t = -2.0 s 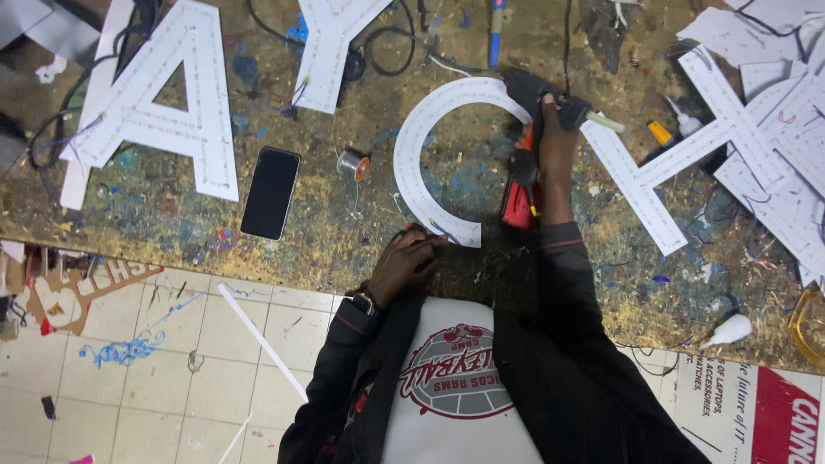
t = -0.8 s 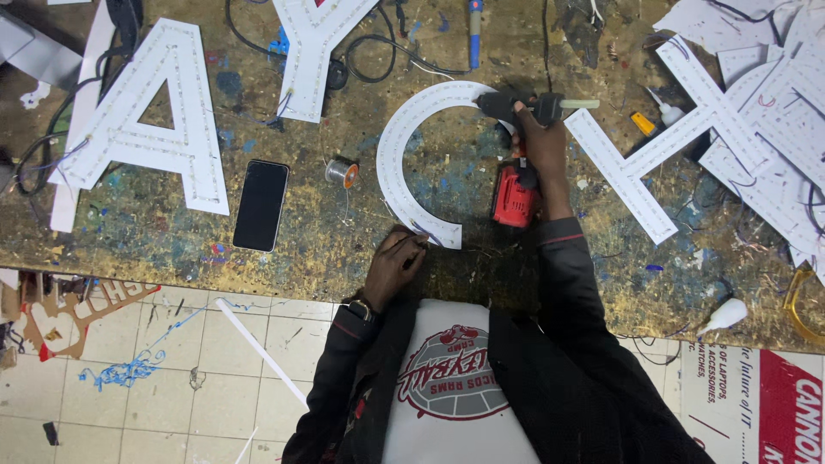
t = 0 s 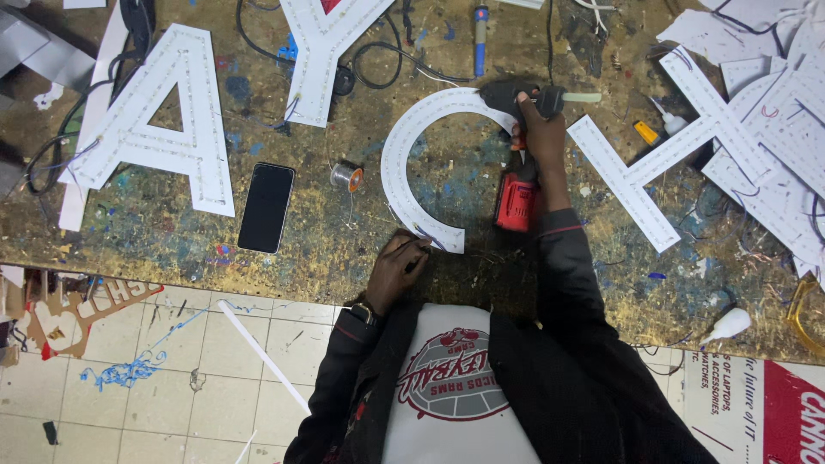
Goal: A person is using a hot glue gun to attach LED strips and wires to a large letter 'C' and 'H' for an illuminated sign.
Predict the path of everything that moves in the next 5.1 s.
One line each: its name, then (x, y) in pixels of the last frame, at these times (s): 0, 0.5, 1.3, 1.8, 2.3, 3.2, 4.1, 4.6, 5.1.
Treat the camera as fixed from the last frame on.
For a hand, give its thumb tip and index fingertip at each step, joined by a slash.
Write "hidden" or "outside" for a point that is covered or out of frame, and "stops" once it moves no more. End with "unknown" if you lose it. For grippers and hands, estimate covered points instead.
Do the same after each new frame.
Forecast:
black hot glue gun: (521, 98) (525, 100) (521, 96) (521, 96) (520, 97) (557, 133) (555, 129) (564, 131) (563, 138)
right hand: (517, 96)/(522, 100) (529, 90)/(528, 102) (519, 95)/(519, 107) (519, 92)/(517, 106) (517, 94)/(519, 102) (545, 131)/(553, 138) (544, 125)/(556, 131) (556, 122)/(564, 130) (555, 133)/(562, 144)

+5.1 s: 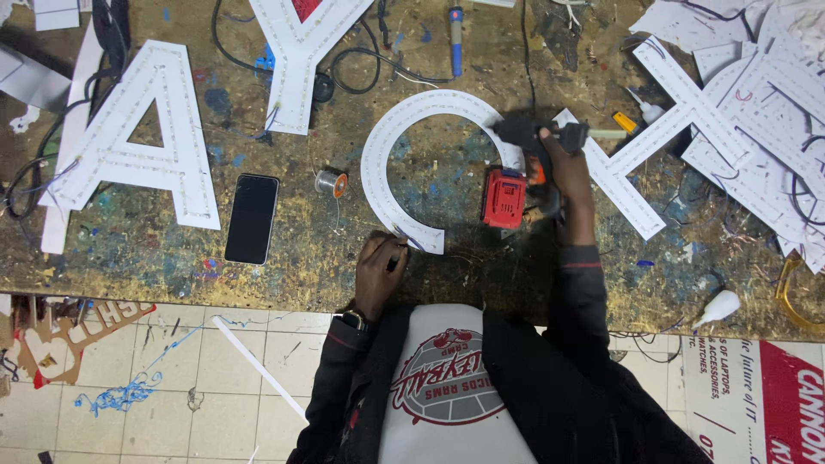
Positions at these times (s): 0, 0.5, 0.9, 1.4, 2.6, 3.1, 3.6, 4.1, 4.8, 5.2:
black hot glue gun: (539, 135) (603, 174) (617, 179) (573, 164) (564, 147) (569, 141) (591, 164) (588, 175) stops
red battery pack: (504, 198) (504, 198) (508, 218) (505, 245) (517, 251) stops
left hand: (404, 248)/(402, 254) (474, 245)/(464, 230) (506, 238)/(523, 191) (526, 207)/(507, 185) (540, 207)/(517, 179) (537, 209)/(517, 180) (536, 206)/(523, 173) stops
right hand: (530, 131)/(539, 141) (612, 176)/(600, 177) (608, 184)/(610, 177) (576, 169)/(579, 169) (568, 155)/(563, 153) (567, 144)/(555, 158) (601, 162)/(596, 181) (592, 183)/(584, 188) (592, 185)/(581, 193) (592, 178)/(581, 185)

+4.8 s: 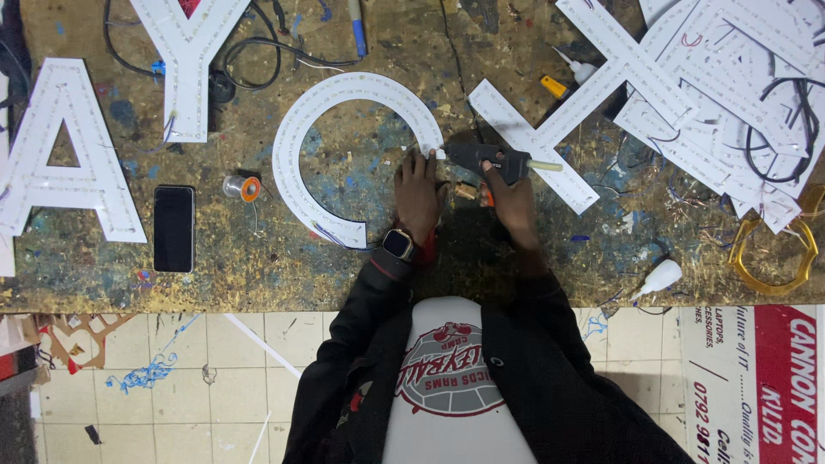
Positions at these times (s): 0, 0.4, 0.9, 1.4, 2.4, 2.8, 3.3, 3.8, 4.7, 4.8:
black hot glue gun: (487, 157) (486, 157) (489, 160) (485, 157) (540, 178) (542, 176) (546, 173) (549, 173) (536, 198) (559, 198)
white letter C with LED strip: (289, 128) (289, 128) (289, 128) (289, 128) (285, 138) (290, 148) (290, 176) (181, 185) outside outside
left hand: (449, 187)/(433, 152) (448, 187)/(432, 151) (446, 183)/(432, 154) (446, 183)/(433, 153) (318, 157)/(256, 136) (309, 136)/(271, 137) (279, 167)/(286, 160) (201, 200)/(206, 190) (69, 199)/(28, 197) (52, 190)/(31, 195)
right hand: (490, 167)/(485, 175) (483, 161)/(481, 167) (488, 167)/(484, 174) (485, 163)/(487, 161) (561, 183)/(534, 186) (564, 187)/(541, 186) (562, 184)/(536, 186) (563, 189)/(540, 186) (539, 214)/(537, 201) (566, 214)/(548, 212)

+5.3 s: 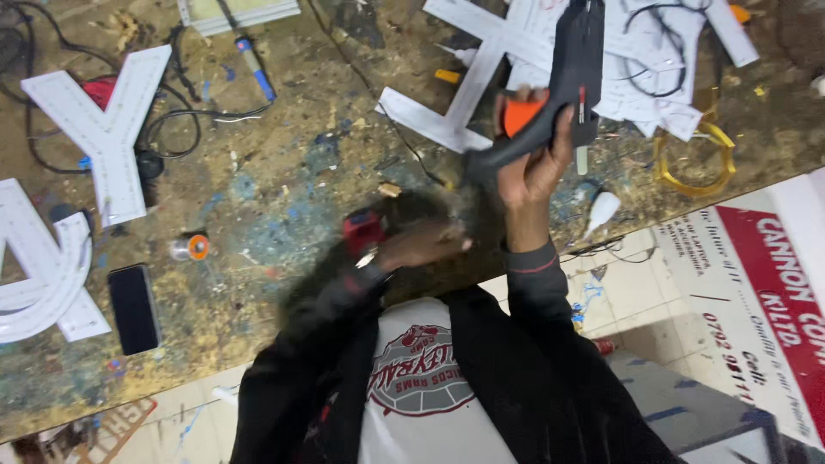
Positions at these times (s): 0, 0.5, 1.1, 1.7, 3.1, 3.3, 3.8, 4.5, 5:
black hot glue gun: (570, 90) (615, 46) (589, 42) (466, 142) (374, 122) (369, 121) stops
white letter H with LED strip: (474, 80) (475, 88) (332, 190) (313, 197) (298, 202) stops
left hand: (465, 240)/(467, 228) (476, 128)/(449, 95) (319, 230)/(309, 189) (295, 224)/(292, 195) (325, 204)/(327, 186) stops
right hand: (571, 117)/(549, 101) (616, 77)/(590, 69) (578, 81)/(560, 65) (485, 149)/(472, 144) (374, 126)/(383, 117) (372, 127)/(373, 124) (370, 129)/(370, 141) (366, 128)/(364, 125) (362, 125)/(361, 133)

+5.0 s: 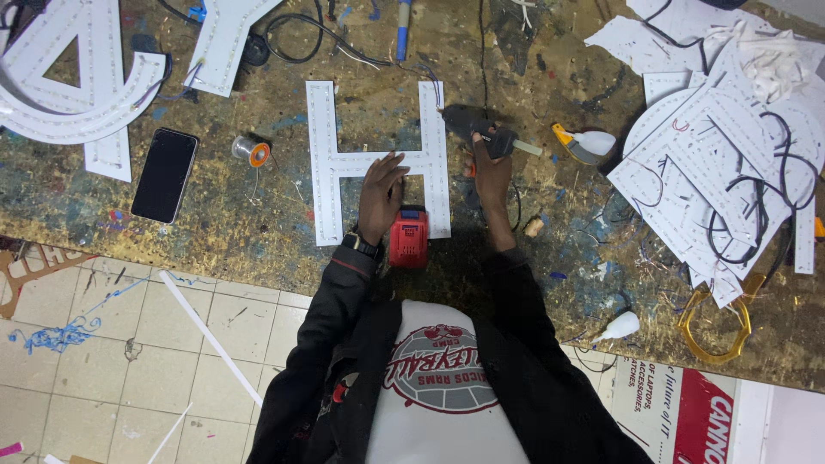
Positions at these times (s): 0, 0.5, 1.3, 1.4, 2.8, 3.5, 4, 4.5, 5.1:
black hot glue gun: (478, 130) (478, 130) (481, 137) (481, 146) (485, 152) (478, 158) (468, 185) (466, 183) (464, 178)
right hand: (477, 131)/(469, 136) (478, 134)/(473, 130) (482, 141)/(472, 153) (484, 152)/(487, 168) (485, 165)/(481, 165) (481, 169)/(484, 160) (469, 192)/(471, 185) (466, 192)/(464, 192) (462, 184)/(459, 190)

